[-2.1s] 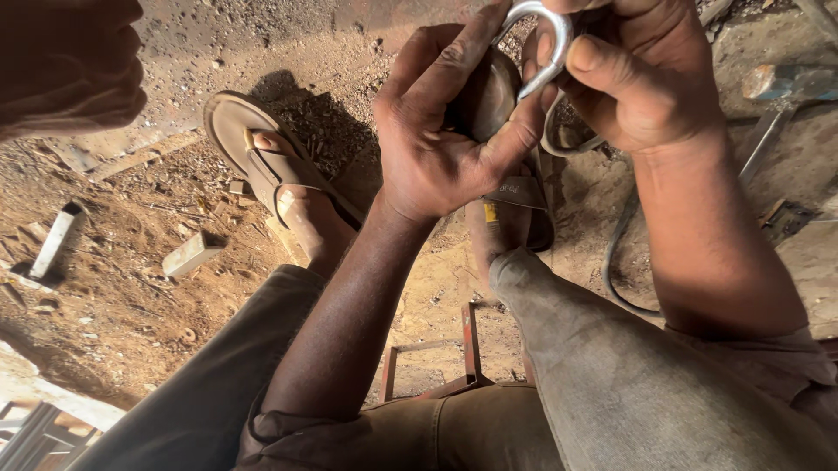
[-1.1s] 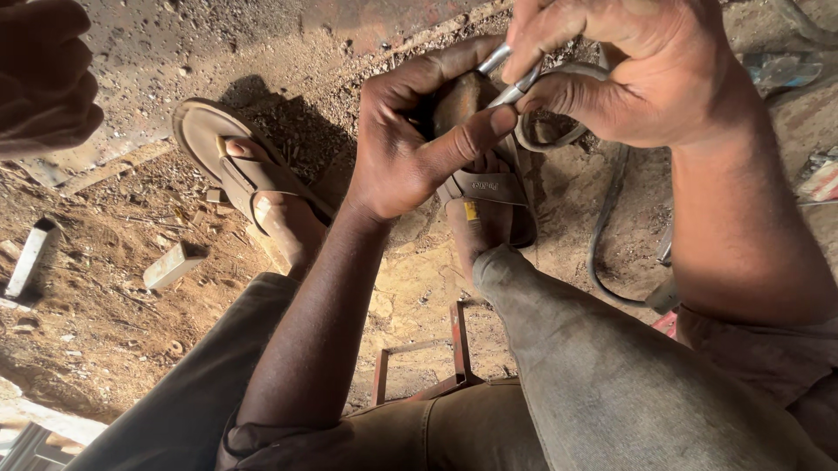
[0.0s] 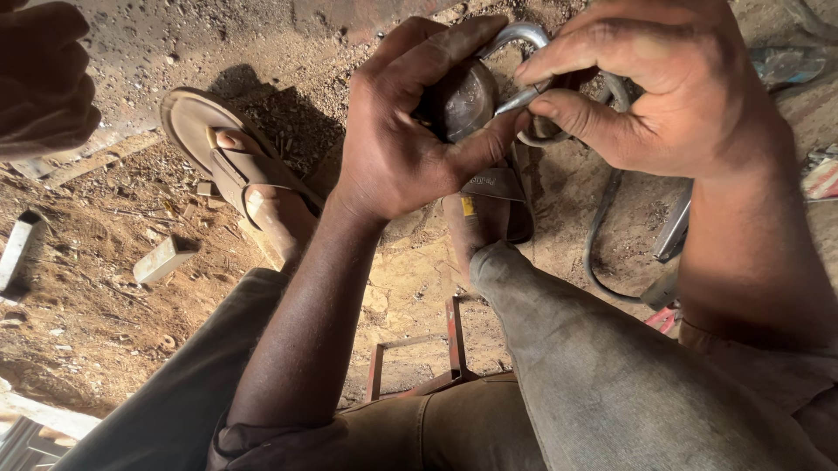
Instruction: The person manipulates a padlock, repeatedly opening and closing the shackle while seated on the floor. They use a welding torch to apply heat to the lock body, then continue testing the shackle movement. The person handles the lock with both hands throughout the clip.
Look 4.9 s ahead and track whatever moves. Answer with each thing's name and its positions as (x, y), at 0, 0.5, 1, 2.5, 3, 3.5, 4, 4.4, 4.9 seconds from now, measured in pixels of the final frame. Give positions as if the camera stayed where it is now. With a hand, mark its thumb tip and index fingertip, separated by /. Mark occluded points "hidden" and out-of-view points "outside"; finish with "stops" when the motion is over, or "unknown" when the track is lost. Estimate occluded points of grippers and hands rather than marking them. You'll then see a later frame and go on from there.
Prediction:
round brass padlock with silver shackle: (473, 93) (473, 91) (462, 88) outside outside outside stops
orange and black welding electrode holder: hidden hidden hidden (728, 193) outside (815, 30) outside (832, 65) (786, 61)
left hand: (522, 119)/(492, 34) (522, 114)/(491, 25) (506, 109)/(471, 21) (387, 4)/outside outside outside outside outside outside
right hand: (522, 109)/(535, 73) (523, 108)/(539, 77) (515, 96)/(521, 65) (614, 176)/(650, 162) (751, 209)/(818, 150) (707, 151)/outside (732, 142)/outside (741, 163)/outside (707, 171)/outside

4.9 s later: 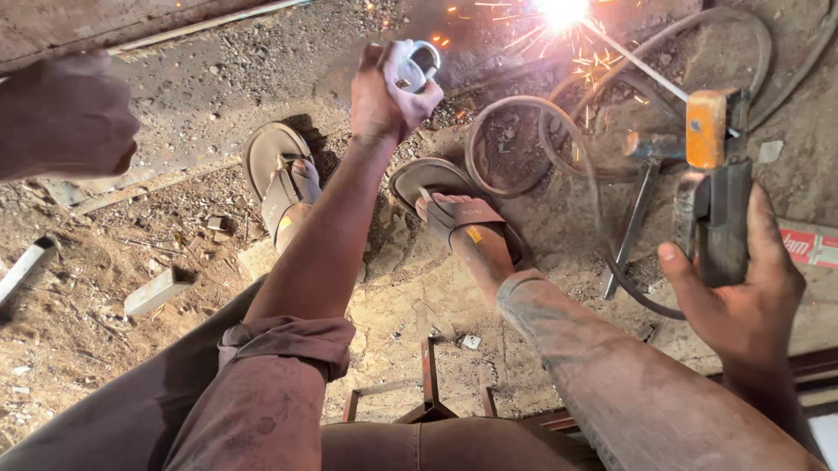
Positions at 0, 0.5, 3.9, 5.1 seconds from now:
round brass padlock with silver shackle: (412, 71) (421, 67) (445, 81) (437, 81)
orange and black welding electrode holder: (716, 181) (725, 183) (603, 229) (603, 229)
right hand: (668, 250)/(752, 189) (703, 238)/(710, 200) (441, 92)/(449, 79) unknown

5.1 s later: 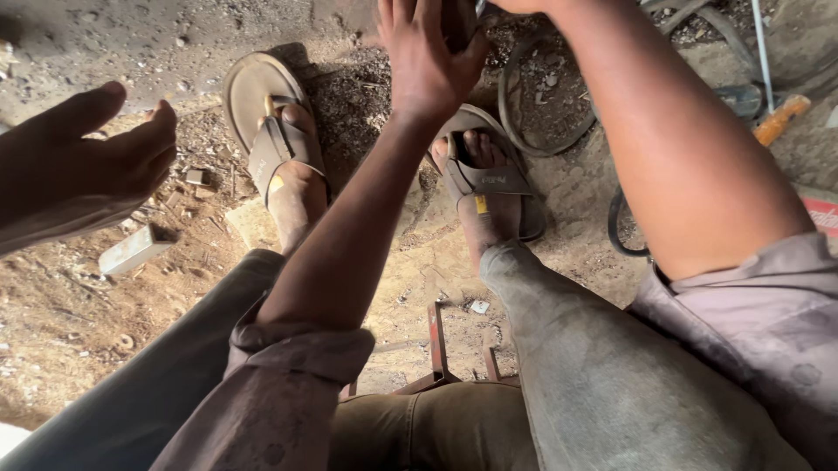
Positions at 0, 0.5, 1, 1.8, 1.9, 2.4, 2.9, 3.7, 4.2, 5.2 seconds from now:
round brass padlock with silver shackle: (460, 24) (498, 73) (503, 100) (519, 114) (517, 113) (518, 117) (528, 129) (523, 130) (529, 129) (519, 121)
left hand: (482, 24)/outside (546, 90)/(510, 20) (545, 121)/(523, 65) (556, 140)/(534, 58) (555, 139)/(535, 58) (552, 146)/(534, 57) (561, 152)/(564, 68) (554, 162)/(558, 80) (548, 159)/(565, 71) (538, 153)/(545, 74)

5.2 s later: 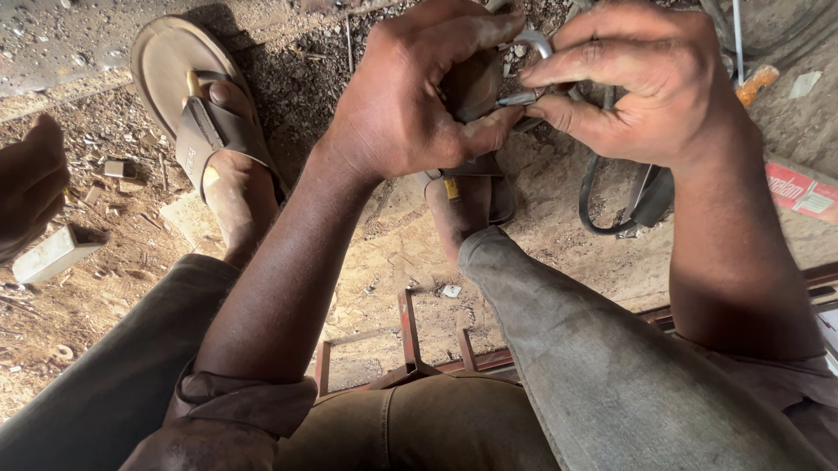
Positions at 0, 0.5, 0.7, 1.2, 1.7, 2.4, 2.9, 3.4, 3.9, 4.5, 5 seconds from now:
round brass padlock with silver shackle: (482, 81) (480, 77) (483, 74) (481, 78) (483, 70) (487, 72) (485, 73) (480, 68) (484, 67) (473, 65) (478, 64)
left hand: (505, 117)/(510, 20) (507, 111)/(511, 15) (512, 106)/(511, 13) (517, 91)/outside (509, 99)/(503, 2) (512, 109)/(509, 11) (516, 105)/(510, 11) (509, 102)/(505, 3) (505, 97)/(499, 8) (495, 98)/(480, 5) (500, 95)/(493, 1)
right hand: (534, 100)/(542, 79) (536, 111)/(546, 72) (542, 95)/(555, 64) (533, 81)/(546, 58) (536, 80)/(547, 64) (536, 92)/(544, 71) (530, 89)/(547, 67) (532, 90)/(541, 71) (522, 85)/(539, 65) (521, 77)/(543, 40) (523, 73)/(545, 37)

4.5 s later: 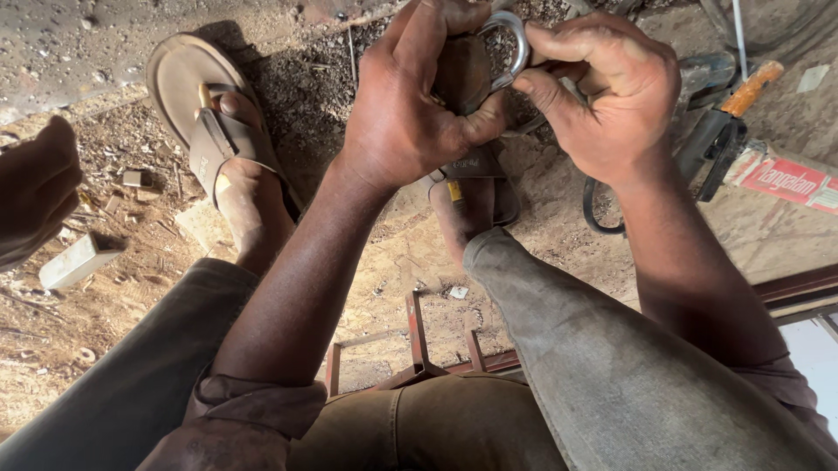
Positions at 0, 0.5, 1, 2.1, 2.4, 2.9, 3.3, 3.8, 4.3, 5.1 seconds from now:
round brass padlock with silver shackle: (470, 69) (475, 69) (478, 63) (506, 87) (503, 96) (512, 106) (533, 72) (522, 70) (622, 103) (797, 150)
left hand: (493, 101)/(474, 12) (498, 98)/(486, 8) (504, 87)/outside (514, 77)/(523, 18) (509, 80)/(529, 30) (516, 92)/(535, 41) (529, 91)/(503, 35) (529, 55)/(508, 41) (499, 29)/(519, 40) (784, 162)/(690, 187)
right hand: (518, 80)/(538, 43) (519, 76)/(540, 40) (521, 68)/(538, 24) (486, 168)/outside (480, 170)/outside (483, 168)/(562, 6) (498, 106)/outside (518, 78)/outside (582, 164)/outside (738, 241)/outside

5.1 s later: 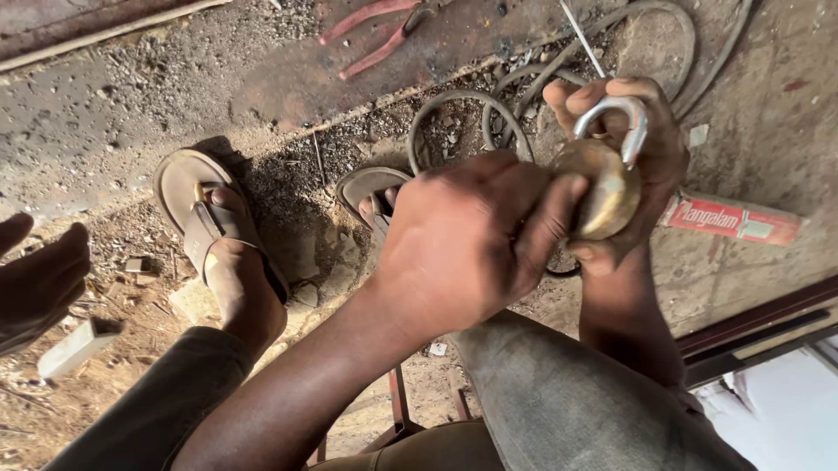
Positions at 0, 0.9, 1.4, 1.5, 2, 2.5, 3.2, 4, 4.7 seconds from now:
round brass padlock with silver shackle: (598, 181) (609, 183) (579, 183) (584, 181) (628, 193) (589, 227) (549, 224) (528, 223) (517, 221)
left hand: (574, 189)/(541, 212) (533, 231)/(550, 192) (534, 188)/(508, 220) (539, 194)/(510, 225) (610, 316)/(543, 149) (601, 306)/(603, 120) (520, 267)/(577, 133) (509, 277)/(510, 140) (505, 273)/(501, 145)
right hand: (584, 247)/(621, 78) (604, 254)/(628, 88) (567, 258)/(610, 93) (570, 253)/(617, 88) (616, 249)/(595, 98) (600, 278)/(576, 133) (564, 297)/(569, 134) (541, 292)/(535, 151) (543, 290)/(526, 155)

